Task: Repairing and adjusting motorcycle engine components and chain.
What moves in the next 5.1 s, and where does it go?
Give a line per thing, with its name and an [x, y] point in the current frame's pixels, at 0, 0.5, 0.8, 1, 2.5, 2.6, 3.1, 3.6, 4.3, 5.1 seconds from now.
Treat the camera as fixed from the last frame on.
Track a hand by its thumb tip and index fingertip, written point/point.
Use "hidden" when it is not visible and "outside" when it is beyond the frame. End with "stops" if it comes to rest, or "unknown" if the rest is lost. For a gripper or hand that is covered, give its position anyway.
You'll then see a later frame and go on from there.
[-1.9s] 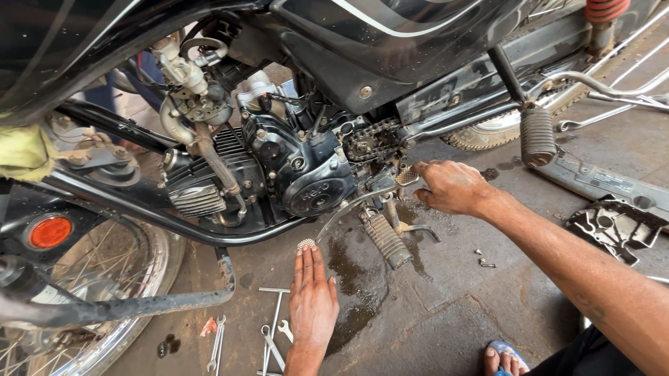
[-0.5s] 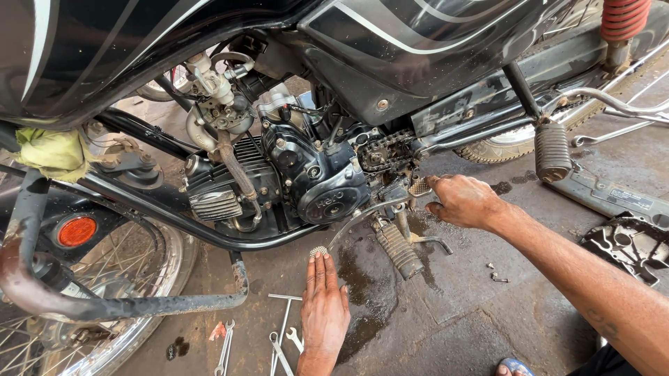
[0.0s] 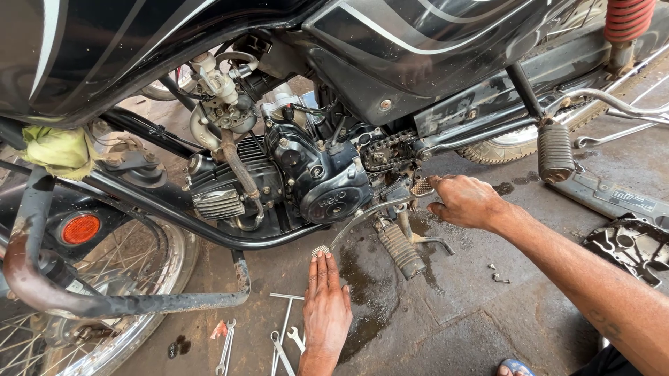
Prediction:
right hand: [430, 206]/[433, 184] [430, 206]/[432, 179] [431, 206]/[432, 179] [431, 206]/[432, 178] [422, 202]/[432, 175] [419, 203]/[429, 176] [408, 276]/[404, 252] [416, 282]/[399, 249] [425, 204]/[429, 171] [426, 191]/[431, 176]

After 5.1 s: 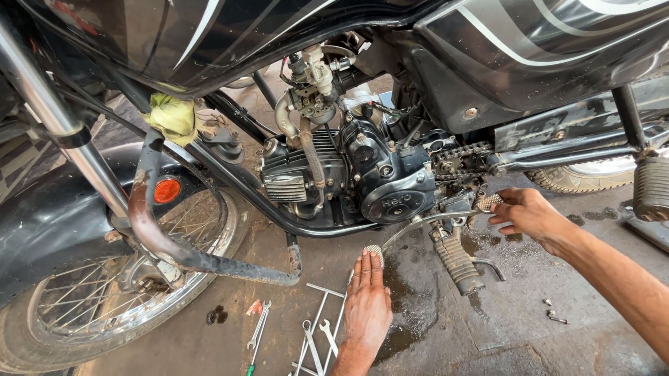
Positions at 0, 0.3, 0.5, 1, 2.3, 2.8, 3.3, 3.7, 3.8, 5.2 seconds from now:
right hand: [493, 209]/[499, 195] [489, 213]/[501, 196] [487, 213]/[501, 196] [486, 212]/[500, 193] [489, 208]/[500, 187] [491, 206]/[500, 197] [492, 208]/[498, 202] [481, 206]/[489, 186] [484, 204]/[488, 189] [493, 201]/[500, 193]

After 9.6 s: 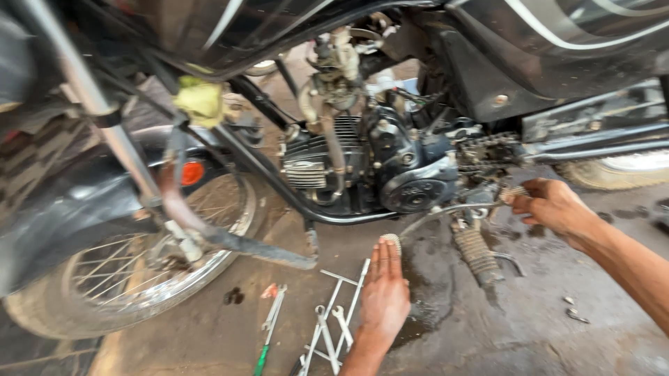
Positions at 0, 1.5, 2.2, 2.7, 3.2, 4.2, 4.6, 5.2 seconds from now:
left hand: [403, 283]/[387, 243] [401, 284]/[385, 244] [401, 284]/[384, 245] [402, 283]/[385, 245] [403, 283]/[386, 245] [404, 286]/[386, 244] [408, 283]/[383, 244] [402, 261]/[381, 235]
right hand: [510, 201]/[524, 187] [511, 218]/[527, 228] [509, 232]/[514, 230] [509, 224]/[512, 209] [514, 200]/[526, 189] [507, 203]/[519, 192] [504, 198]/[520, 176] [505, 209]/[517, 190]

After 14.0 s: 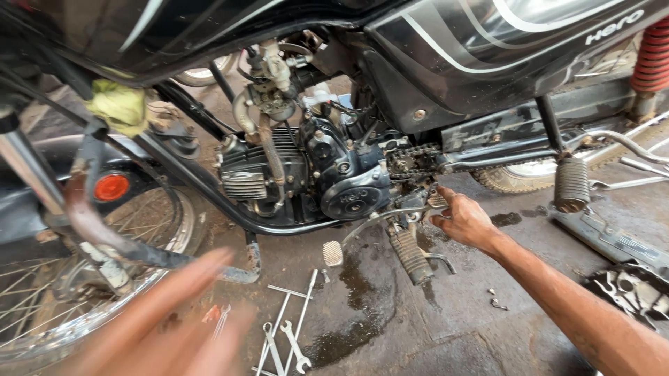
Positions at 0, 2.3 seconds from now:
right hand: [431, 219]/[442, 184] [426, 320]/[404, 292]

